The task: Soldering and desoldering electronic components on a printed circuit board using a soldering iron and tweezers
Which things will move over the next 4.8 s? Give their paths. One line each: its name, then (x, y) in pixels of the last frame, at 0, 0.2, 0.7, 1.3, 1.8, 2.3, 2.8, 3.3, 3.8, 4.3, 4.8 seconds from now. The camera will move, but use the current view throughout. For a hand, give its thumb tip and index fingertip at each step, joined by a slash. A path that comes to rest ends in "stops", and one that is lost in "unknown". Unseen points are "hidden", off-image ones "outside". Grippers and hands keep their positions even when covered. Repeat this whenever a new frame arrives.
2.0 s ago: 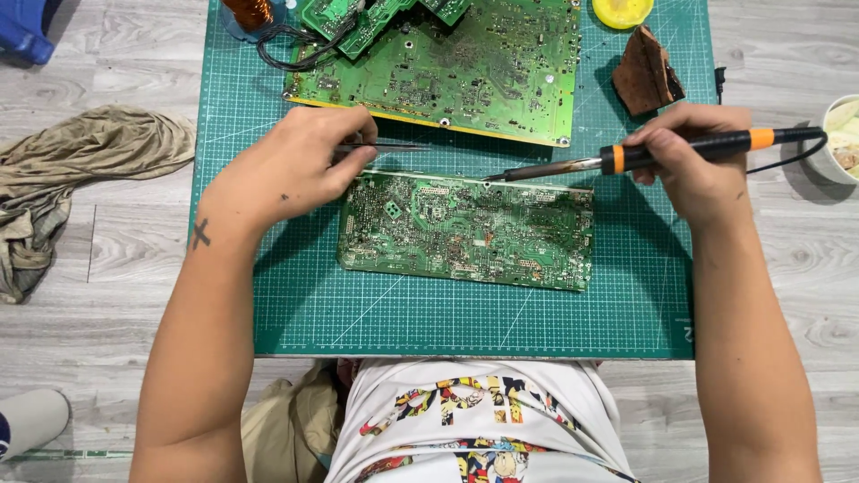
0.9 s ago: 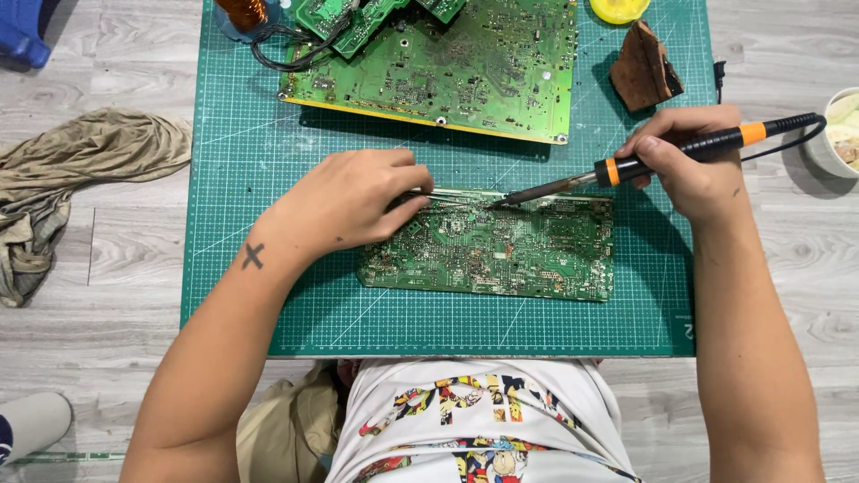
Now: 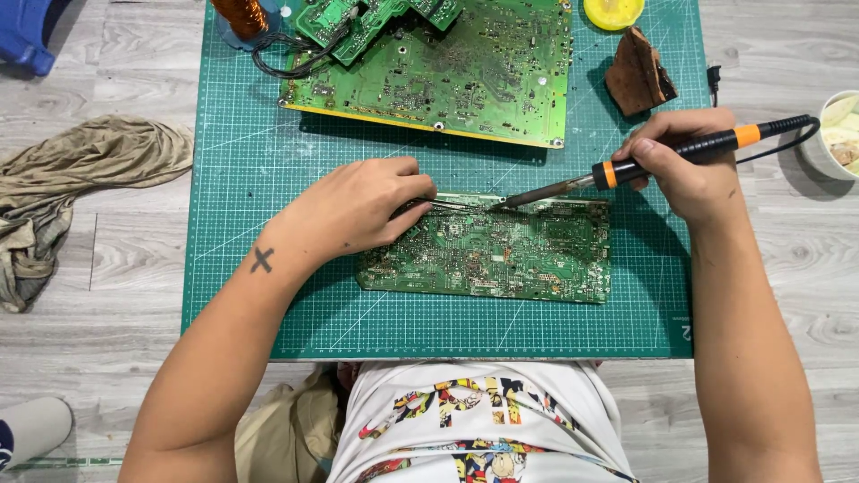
right hand: (638, 148)/(628, 152) (640, 149)/(630, 152) (638, 148)/(628, 151) (640, 146)/(628, 151) (646, 145)/(635, 146) (630, 149)/(617, 148) (644, 145)/(633, 148) (629, 148)/(621, 150) (639, 149)/(628, 149) (623, 146)/(612, 159) (621, 143)/(612, 158)

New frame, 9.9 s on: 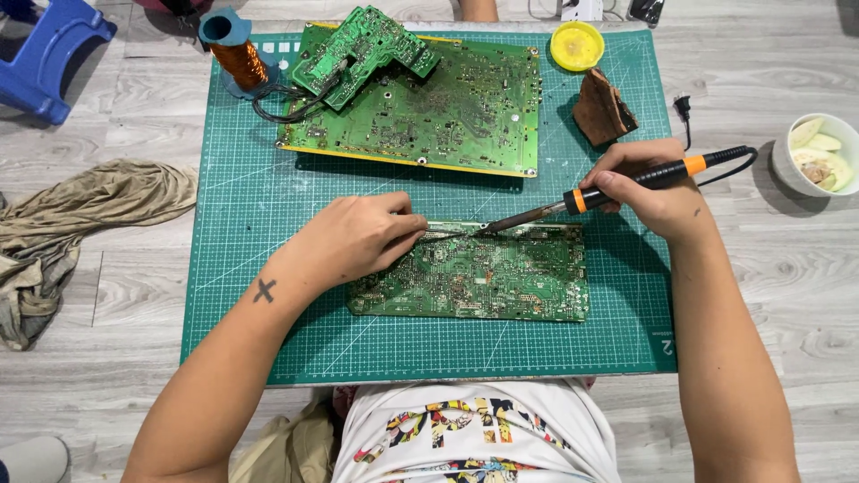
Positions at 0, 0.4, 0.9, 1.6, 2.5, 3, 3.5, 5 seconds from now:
metal tweezers: (428, 235) (426, 238) (428, 233) (425, 229) (427, 233) (426, 233) (426, 231) (413, 179)
left hand: (413, 232)/(415, 226) (412, 231)/(416, 221) (414, 229)/(409, 227) (414, 230)/(414, 224) (413, 233)/(416, 231) (410, 232)/(416, 222) (409, 229)/(418, 219) (400, 188)/(408, 174)

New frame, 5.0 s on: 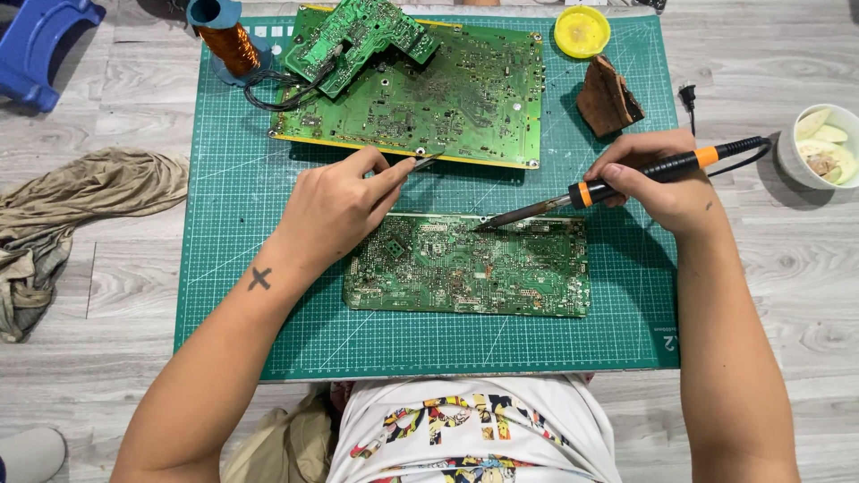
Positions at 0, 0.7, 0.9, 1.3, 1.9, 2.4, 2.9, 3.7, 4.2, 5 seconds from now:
black and orange soldering iron: (588, 192) (588, 193) (591, 186) (575, 156) (573, 159) (585, 156) (592, 188) (588, 194) (591, 185) (594, 193)
metal tweezers: (411, 169) (419, 179) (421, 177) (421, 176) (420, 175) (416, 177) (437, 223) (426, 226) (426, 223) (432, 231)
left hand: (397, 178)/(405, 163) (402, 197)/(418, 177) (404, 196)/(418, 177) (403, 194)/(418, 173) (403, 195)/(416, 174) (401, 192)/(409, 175) (417, 230)/(432, 220) (406, 233)/(424, 221) (407, 225)/(418, 212) (414, 230)/(425, 215)
right hand: (606, 175)/(594, 174) (607, 177)/(592, 174) (613, 169)/(598, 166) (590, 145)/(583, 143) (587, 148)/(580, 144) (600, 144)/(593, 143) (618, 161)/(606, 167) (610, 168)/(599, 171) (611, 161)/(601, 166) (614, 171)/(603, 170)

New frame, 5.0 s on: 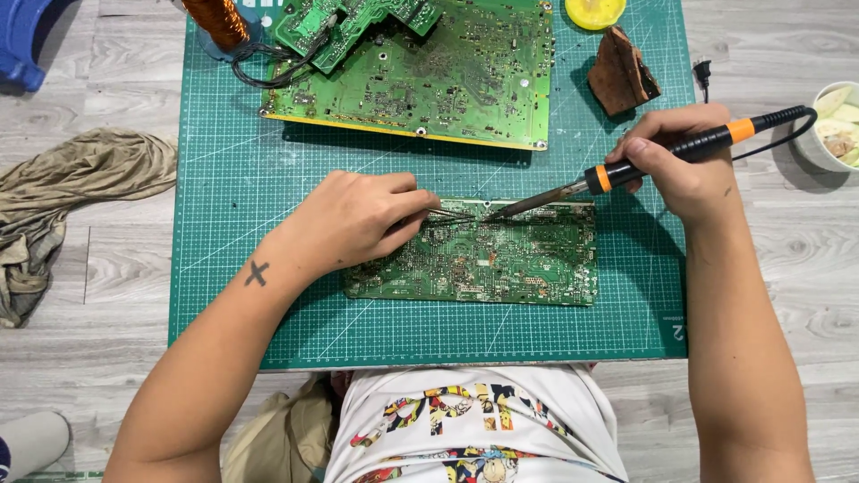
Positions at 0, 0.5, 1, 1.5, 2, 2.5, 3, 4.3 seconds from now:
metal tweezers: (436, 215) (435, 220) (438, 220) (436, 218) (435, 225) (414, 218) (419, 207) (438, 216)
left hand: (417, 214)/(429, 198) (423, 215)/(427, 205) (421, 215)/(428, 205) (418, 219)/(427, 206) (417, 224)/(427, 214) (429, 229)/(428, 219) (428, 221)/(405, 169) (442, 228)/(451, 215)

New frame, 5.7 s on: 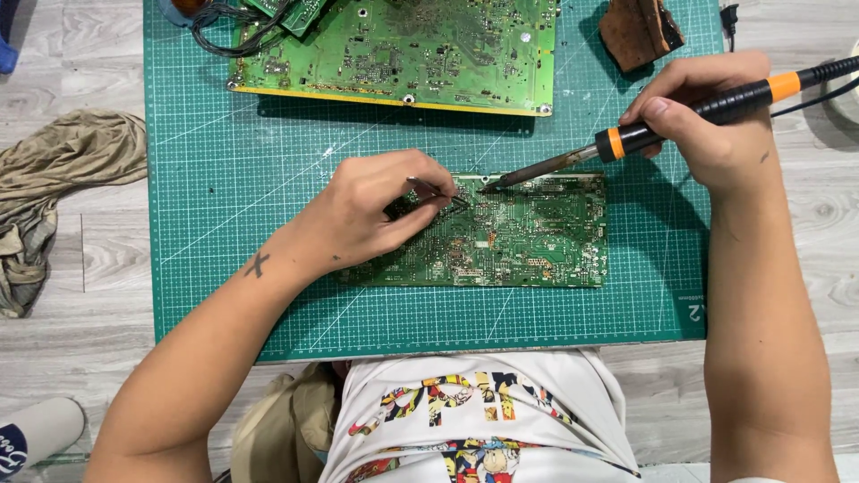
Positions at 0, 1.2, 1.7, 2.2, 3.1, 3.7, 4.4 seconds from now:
black and orange soldering iron: (623, 141) (621, 138) (624, 135) (632, 126) (629, 125) (622, 124) (623, 129)
metal tweezers: (435, 192) (436, 194) (451, 183) (461, 179) (454, 161) (403, 169) (424, 162)
left hand: (435, 205)/(448, 193) (440, 211)/(452, 195) (453, 199)/(465, 190) (476, 184)/(502, 132) (455, 174)/(467, 159) (413, 177)/(418, 164) (404, 160)/(412, 149)
right hand: (646, 113)/(634, 109) (644, 110)/(631, 106) (646, 107)/(635, 105) (657, 99)/(641, 101) (654, 87)/(638, 104) stops

